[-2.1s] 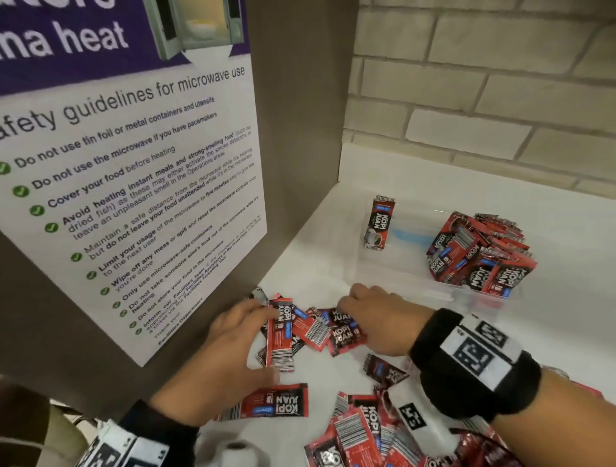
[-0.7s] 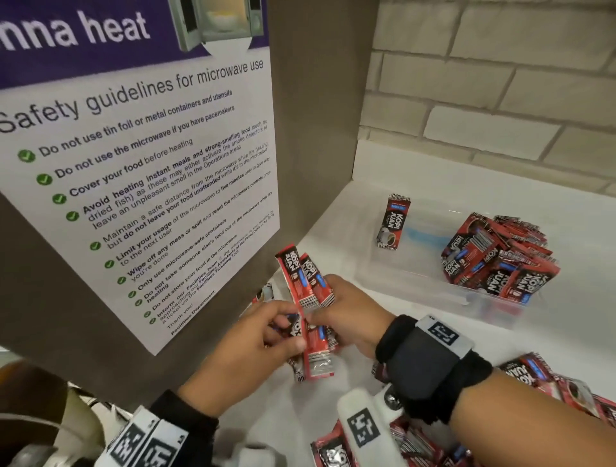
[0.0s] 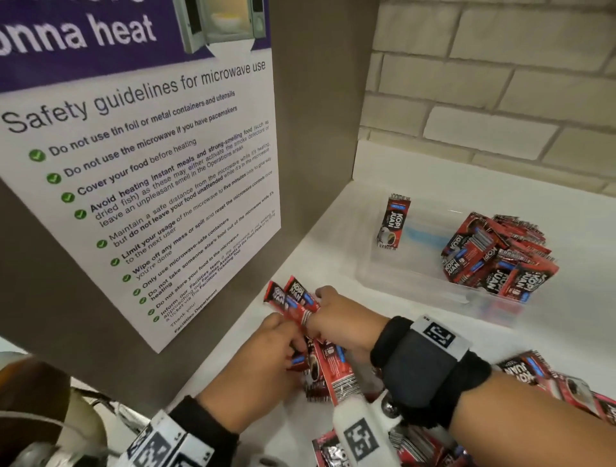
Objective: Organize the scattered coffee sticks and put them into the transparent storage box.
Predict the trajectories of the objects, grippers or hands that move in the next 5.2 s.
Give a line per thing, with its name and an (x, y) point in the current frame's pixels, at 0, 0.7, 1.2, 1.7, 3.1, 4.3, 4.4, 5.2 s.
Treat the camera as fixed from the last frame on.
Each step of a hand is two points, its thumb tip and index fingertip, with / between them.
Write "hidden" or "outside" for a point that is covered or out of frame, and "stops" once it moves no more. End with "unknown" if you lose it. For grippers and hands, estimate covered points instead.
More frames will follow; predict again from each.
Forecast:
bunch of red coffee sticks: (310, 337) (357, 264) (354, 286) (358, 286) (435, 238) (489, 267) stops
left hand: (296, 371)/(309, 352) (350, 300)/(367, 260) (340, 313)/(362, 272) (348, 303)/(359, 268) (378, 263)/(387, 218) (462, 285)/(463, 285) (456, 283)/(461, 282) (463, 269)/(469, 262)
right hand: (304, 328)/(309, 306) (351, 290)/(352, 246) (346, 314)/(362, 250) (348, 309)/(348, 275) (442, 229)/(422, 200) (544, 217)/(563, 203) (569, 225)/(565, 230) (562, 238)/(529, 243)

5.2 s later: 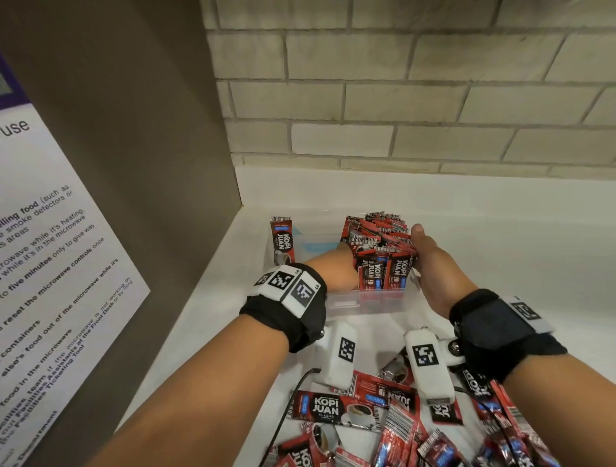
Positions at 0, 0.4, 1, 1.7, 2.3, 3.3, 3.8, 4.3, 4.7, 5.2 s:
bunch of red coffee sticks: hidden hidden hidden hidden hidden (333, 380) (335, 379) (310, 391) (309, 386) (304, 355)
pile of red coffee sticks: (399, 421) (399, 421) (392, 442) (371, 451) (362, 448) outside outside outside (354, 466) (354, 466)
left hand: (351, 273)/(356, 264) (331, 264)/(330, 233) outside/(359, 410) outside outside (304, 418)/(294, 346) (287, 409)/(264, 358) (307, 442)/(285, 413) (309, 401)/(308, 376) (273, 339)/(304, 328)
right hand: (415, 224)/(397, 232) (423, 220)/(414, 227) outside/(395, 393) outside/(456, 438) outside (351, 436)/(361, 359) (343, 407)/(345, 355) (313, 415)/(314, 366) (303, 412)/(300, 380) (281, 387)/(280, 339)

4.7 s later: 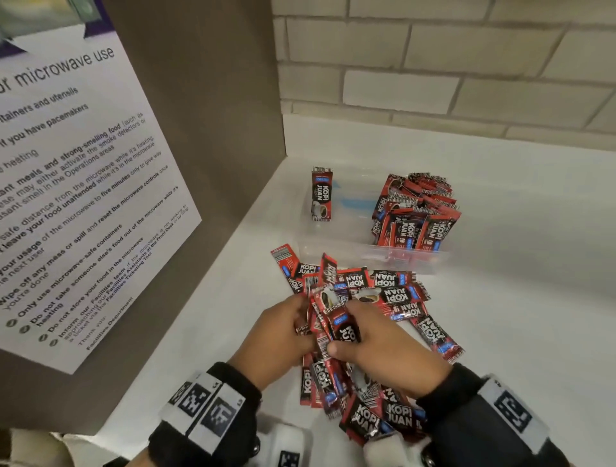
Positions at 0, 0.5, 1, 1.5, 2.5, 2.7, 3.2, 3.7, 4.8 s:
bunch of red coffee sticks: (329, 321) (328, 292) (334, 272) (328, 292) (331, 293) (333, 284) (351, 246) (412, 206) (405, 224)
left hand: (328, 333)/(330, 313) (303, 271)/(331, 270) (331, 309)/(329, 257) (327, 328)/(328, 260) (334, 303)/(347, 280) (333, 293)/(348, 270) (347, 250)/(364, 211) (362, 218)/(372, 176) (372, 237)/(368, 191)
right hand: (321, 339)/(322, 315) (305, 315)/(309, 277) (310, 295)/(319, 262) (323, 310)/(313, 268) (331, 299)/(323, 267) (332, 296)/(327, 237) (371, 241)/(333, 226) (433, 193)/(430, 177) (416, 223)/(448, 164)

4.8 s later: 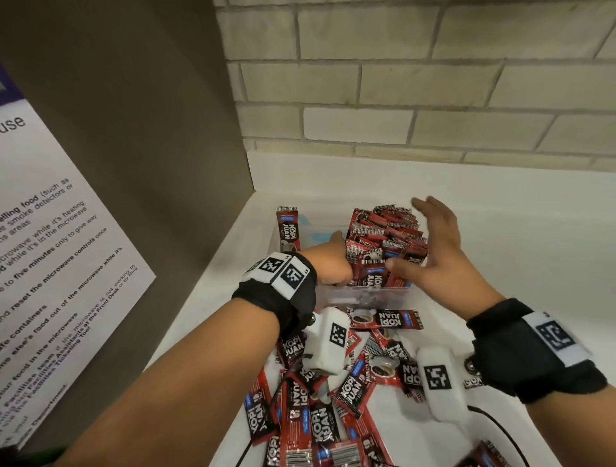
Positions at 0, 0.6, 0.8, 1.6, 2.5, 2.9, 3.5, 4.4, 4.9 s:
bunch of red coffee sticks: (373, 262) (395, 261) (398, 259) (400, 261) (397, 268) (393, 272) stops
red coffee stick: hidden hidden hidden hidden (364, 250) (347, 265) (365, 263) (347, 261) (341, 270)
left hand: (343, 276)/(336, 226) (367, 278)/(355, 229) (370, 273)/(360, 228) (373, 277)/(368, 231) (372, 268)/(354, 238) (338, 270)/(350, 251) (366, 268)/(362, 260) (343, 256)/(345, 247) (326, 250)/(328, 252)
right hand: (384, 262)/(409, 199) (375, 287)/(400, 232) (380, 278)/(403, 232) (396, 294)/(403, 237) (422, 286)/(458, 233) (426, 292)/(456, 245) (424, 291)/(452, 249) (422, 287)/(451, 250) (434, 288)/(458, 256)

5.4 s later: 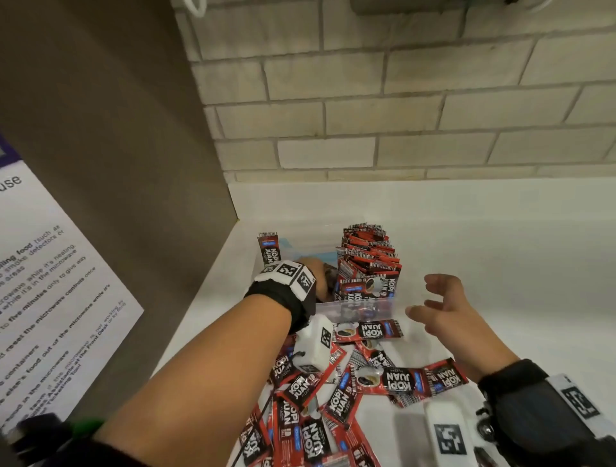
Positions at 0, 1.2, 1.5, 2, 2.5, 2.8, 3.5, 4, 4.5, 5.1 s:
bunch of red coffee sticks: hidden hidden hidden (306, 376) (306, 376) (308, 376) (307, 382) (290, 398) (286, 388) (278, 381)
pile of red coffee sticks: (330, 400) (330, 400) (330, 400) (328, 446) (325, 454) (318, 448) (319, 451) outside outside outside
red coffee stick: (332, 281) (334, 251) stops
left hand: (327, 296)/(316, 291) (319, 252)/(317, 267) (297, 246)/(303, 256) outside/(298, 457) outside/(270, 377) (296, 434)/(283, 352) (287, 399)/(282, 359) outside/(272, 408) (269, 399)/(261, 390) (280, 395)/(286, 347)
right hand: (405, 306)/(421, 276) (406, 310)/(406, 289) (419, 331)/(417, 309) (388, 446)/(381, 372) outside/(355, 435) (339, 394)/(344, 337) (335, 384)/(336, 345) (300, 437)/(313, 346) (293, 408)/(306, 349) (276, 408)/(270, 362)

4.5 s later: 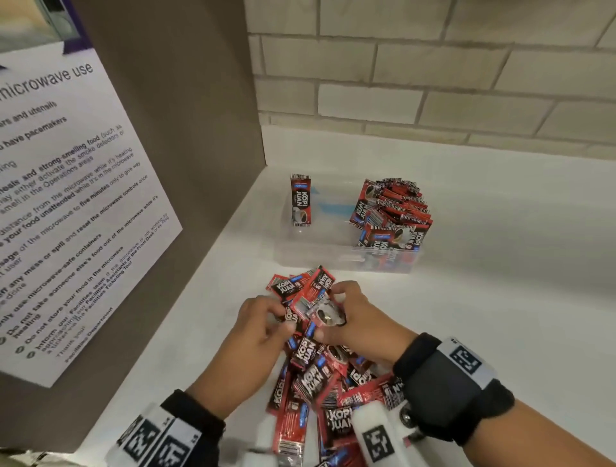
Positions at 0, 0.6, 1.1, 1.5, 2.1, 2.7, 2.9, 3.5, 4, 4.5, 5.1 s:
bunch of red coffee sticks: (310, 313) (306, 303) (324, 275) (317, 277) (300, 277) (309, 285) (304, 289) (315, 212) (336, 168) (351, 206) (358, 214)
left hand: (295, 319)/(288, 311) (307, 315)/(317, 274) (319, 321)/(322, 237) (304, 300)/(309, 256) (304, 304)/(304, 254) (308, 315)/(318, 273) (313, 309)/(315, 275) (344, 240)/(310, 185) (356, 172)/(351, 164) (363, 220)/(351, 195) (350, 250)/(347, 204)
right hand: (314, 331)/(328, 286) (301, 327)/(298, 289) (309, 302)/(308, 248) (308, 293)/(306, 257) (304, 300)/(295, 254) (309, 310)/(297, 266) (317, 312)/(299, 277) (312, 240)/(312, 220) (394, 188)/(398, 174) (445, 231)/(446, 223) (425, 236)/(419, 230)

